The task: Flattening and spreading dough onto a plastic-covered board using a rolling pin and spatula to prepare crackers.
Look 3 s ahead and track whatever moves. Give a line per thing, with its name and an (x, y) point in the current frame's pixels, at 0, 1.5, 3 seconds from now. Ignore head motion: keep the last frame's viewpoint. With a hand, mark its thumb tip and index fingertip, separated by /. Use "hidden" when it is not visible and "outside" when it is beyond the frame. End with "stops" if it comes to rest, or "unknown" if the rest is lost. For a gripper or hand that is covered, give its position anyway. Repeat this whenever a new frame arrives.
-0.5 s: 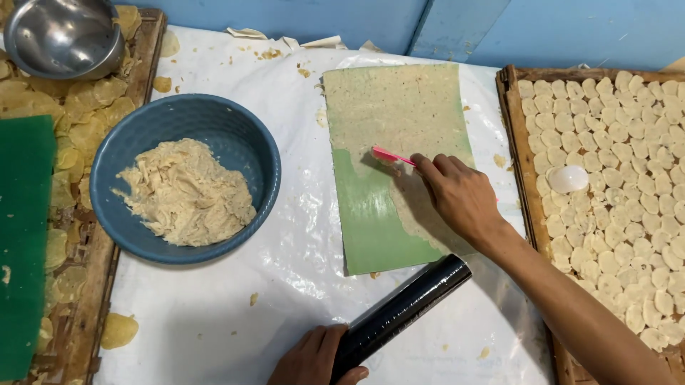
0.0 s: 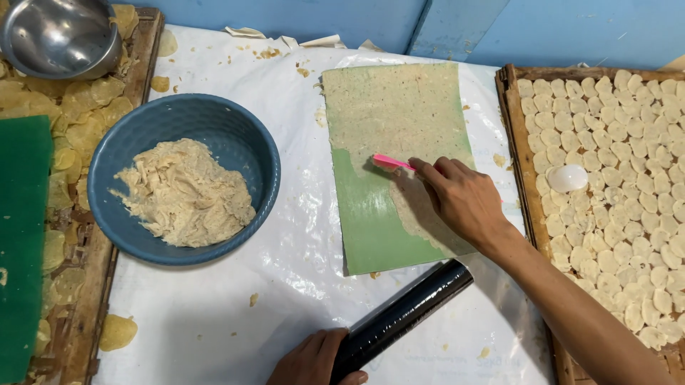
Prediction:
black rolling pin: (398, 320) (322, 268) (317, 273)
pink plastic spatula: (413, 169) (408, 178) (244, 194)
left hand: (365, 373)/(347, 334) (314, 305)/(311, 289) (313, 301)/(311, 286)
right hand: (424, 177)/(415, 156) (414, 186)/(415, 171) (238, 132)/(238, 118)

